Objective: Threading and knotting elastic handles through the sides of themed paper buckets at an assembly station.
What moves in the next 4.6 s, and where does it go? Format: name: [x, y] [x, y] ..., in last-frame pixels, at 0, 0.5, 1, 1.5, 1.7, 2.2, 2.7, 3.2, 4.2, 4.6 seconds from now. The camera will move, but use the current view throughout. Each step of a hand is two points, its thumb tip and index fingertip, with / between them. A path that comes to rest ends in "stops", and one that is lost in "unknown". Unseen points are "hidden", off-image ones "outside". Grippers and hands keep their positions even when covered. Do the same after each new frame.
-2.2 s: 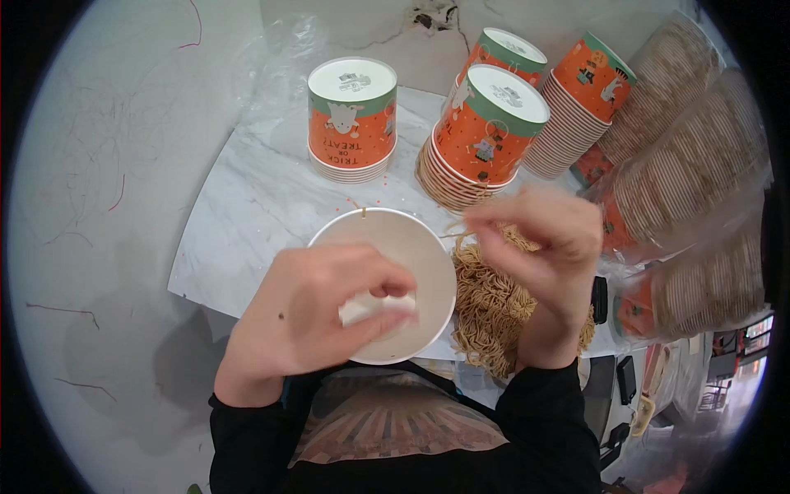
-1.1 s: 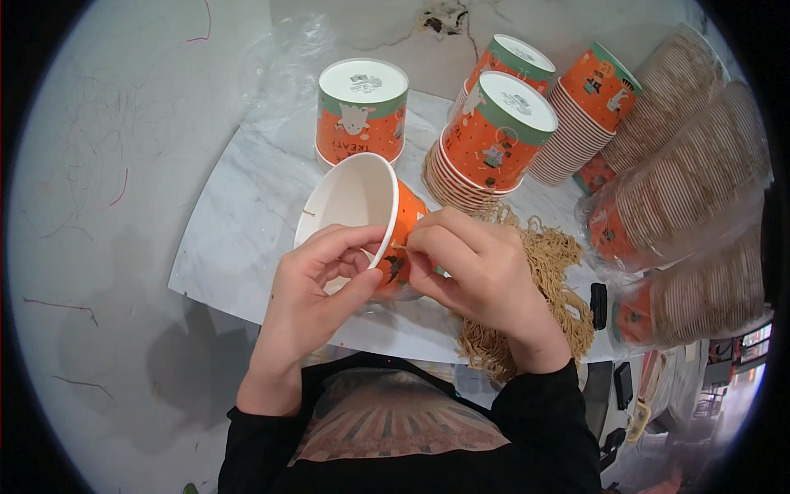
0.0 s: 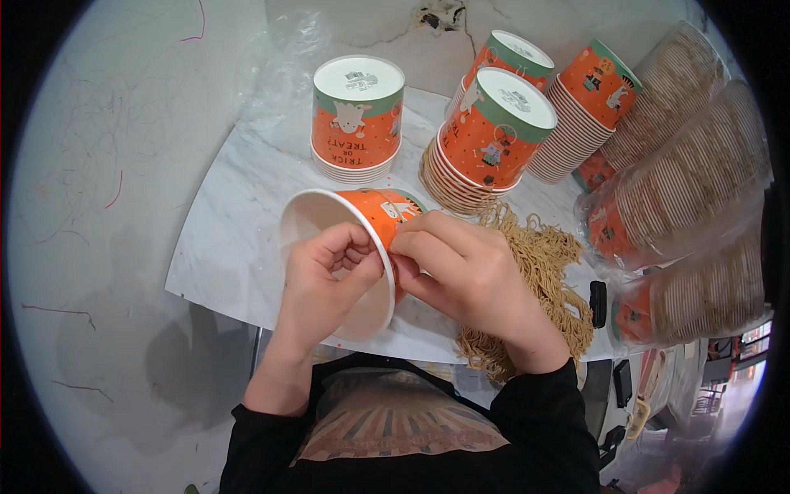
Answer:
orange and green paper bucket: [360, 247] [383, 279] [408, 315] [415, 294] [419, 290] [414, 282] [411, 290] [410, 292] [407, 297] [401, 295]
tan elastic string: [388, 252] [407, 241] [412, 237] [423, 210] [421, 203] [393, 198] [412, 204] [418, 202] [349, 292] [350, 302]
left hand: [382, 257]/[385, 248] [369, 263]/[365, 249] [400, 236]/[401, 220] [417, 203]/[409, 201] [411, 195]/[405, 188] [396, 201]/[393, 179] [412, 215]/[410, 210] [414, 215]/[410, 213] [370, 207]/[376, 162] [357, 215]/[353, 208]
right hand: [411, 264]/[406, 246] [429, 244]/[425, 230] [428, 246]/[422, 230] [434, 225]/[436, 213] [434, 214]/[434, 204] [423, 212]/[423, 204] [419, 203]/[420, 200] [423, 197]/[431, 187] [416, 229]/[416, 220] [400, 222]/[397, 216]

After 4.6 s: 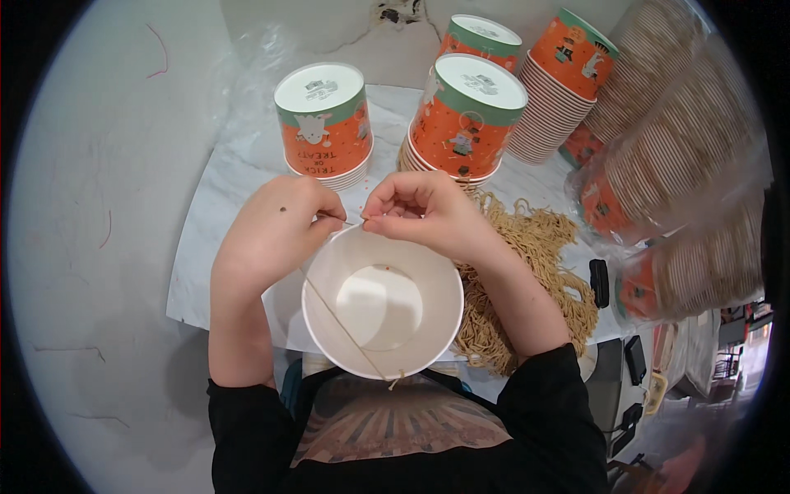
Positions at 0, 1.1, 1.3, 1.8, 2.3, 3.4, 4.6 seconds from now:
orange and green paper bucket: [383, 300] [387, 291] [385, 294] [387, 294] [386, 293] [393, 292] [404, 285]
tan elastic string: [333, 311] [347, 286] [345, 292] [344, 290] [344, 290] [356, 288] [369, 288]
left hand: [330, 225]/[327, 218] [363, 206]/[373, 194] [364, 213]/[377, 204] [368, 211]/[367, 210] [366, 206]/[367, 202] [380, 199]/[382, 191] [382, 192]/[381, 186]
right hand: [373, 227]/[370, 221] [387, 215]/[388, 194] [388, 219]/[393, 198] [380, 229]/[394, 214] [382, 221]/[384, 209] [396, 204]/[398, 195] [398, 195]/[402, 188]

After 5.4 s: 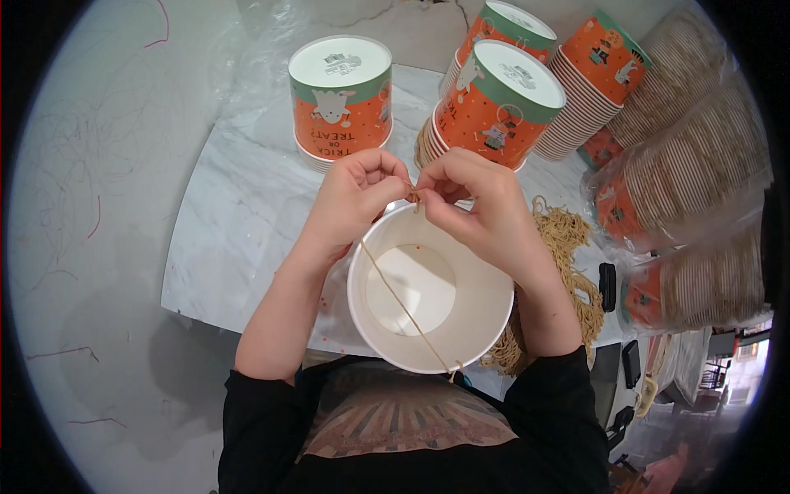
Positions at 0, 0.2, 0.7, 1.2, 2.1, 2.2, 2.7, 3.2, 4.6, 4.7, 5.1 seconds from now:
tan elastic string: [390, 288] [390, 289] [393, 281] [393, 281] [400, 276] [398, 276] [402, 273] [400, 272] [402, 267] stops
left hand: [403, 186]/[405, 185] [403, 186]/[405, 179] [415, 180]/[412, 169] [416, 180]/[413, 171] [400, 192]/[408, 192] [405, 189]/[408, 191] [401, 184]/[406, 186] [392, 189]/[394, 192] [405, 172]/[406, 170] stops
right hand: [427, 197]/[431, 189] [427, 195]/[431, 186] [431, 178]/[435, 175] [431, 185]/[435, 179] [428, 182]/[426, 188] [426, 185]/[424, 189] [416, 200]/[427, 193] [429, 198]/[435, 197] [416, 179]/[417, 185] [416, 177]/[416, 184] [421, 185]/[420, 189]

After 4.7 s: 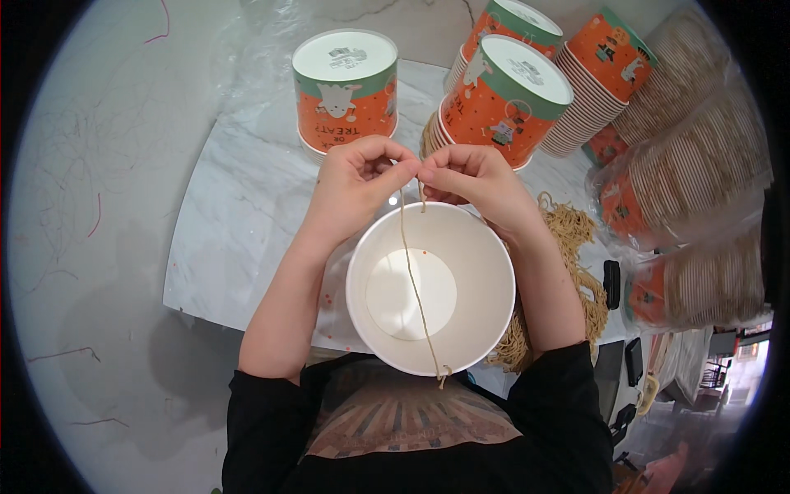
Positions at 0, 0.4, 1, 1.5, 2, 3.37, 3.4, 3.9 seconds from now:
orange and green paper bucket: [428, 290] [430, 291] [403, 287] [396, 286] [406, 221] [514, 87] [514, 90] [531, 105]
tan elastic string: [410, 263] [412, 264] [375, 255] [377, 259] hidden hidden hidden hidden
left hand: [412, 166]/[413, 164] [418, 178]/[416, 163] [387, 153]/[369, 143] [391, 165]/[384, 158] [319, 155]/[369, 138] [401, 58]/[410, 56] [403, 55]/[411, 53] [335, 94]/[319, 81]
right hand: [424, 172]/[424, 179] [429, 180]/[428, 184] [424, 194]/[420, 199] [484, 265]/[460, 254] [498, 143]/[478, 162] [498, 127]/[551, 89] [498, 130]/[551, 93] [555, 198]/[558, 192]

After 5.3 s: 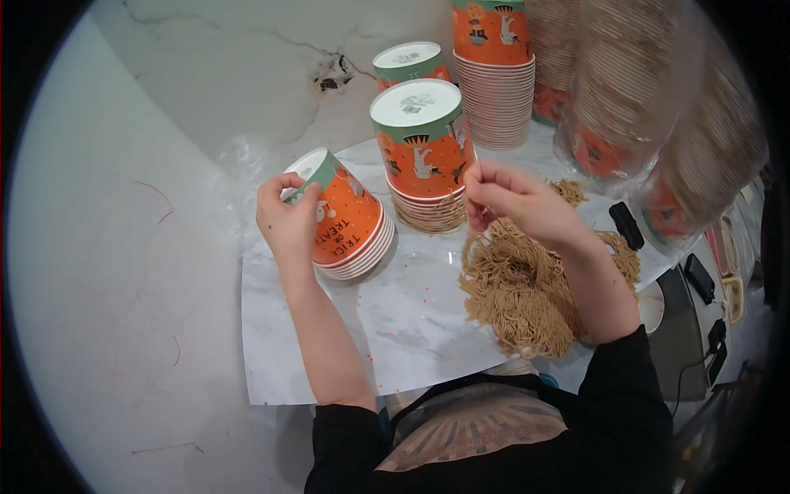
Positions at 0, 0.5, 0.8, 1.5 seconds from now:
orange and green paper bucket: [333, 207] [318, 192] [231, 146] [365, 111]
tan elastic string: [470, 228] [438, 170] [404, 117] hidden
left hand: [311, 186]/[299, 184] [279, 179]/[267, 181] [184, 223]/[186, 215] [295, 187]/[314, 160]
right hand: [469, 189]/[472, 200] [360, 81]/[356, 83] [420, 104]/[421, 104] [476, 173]/[479, 121]

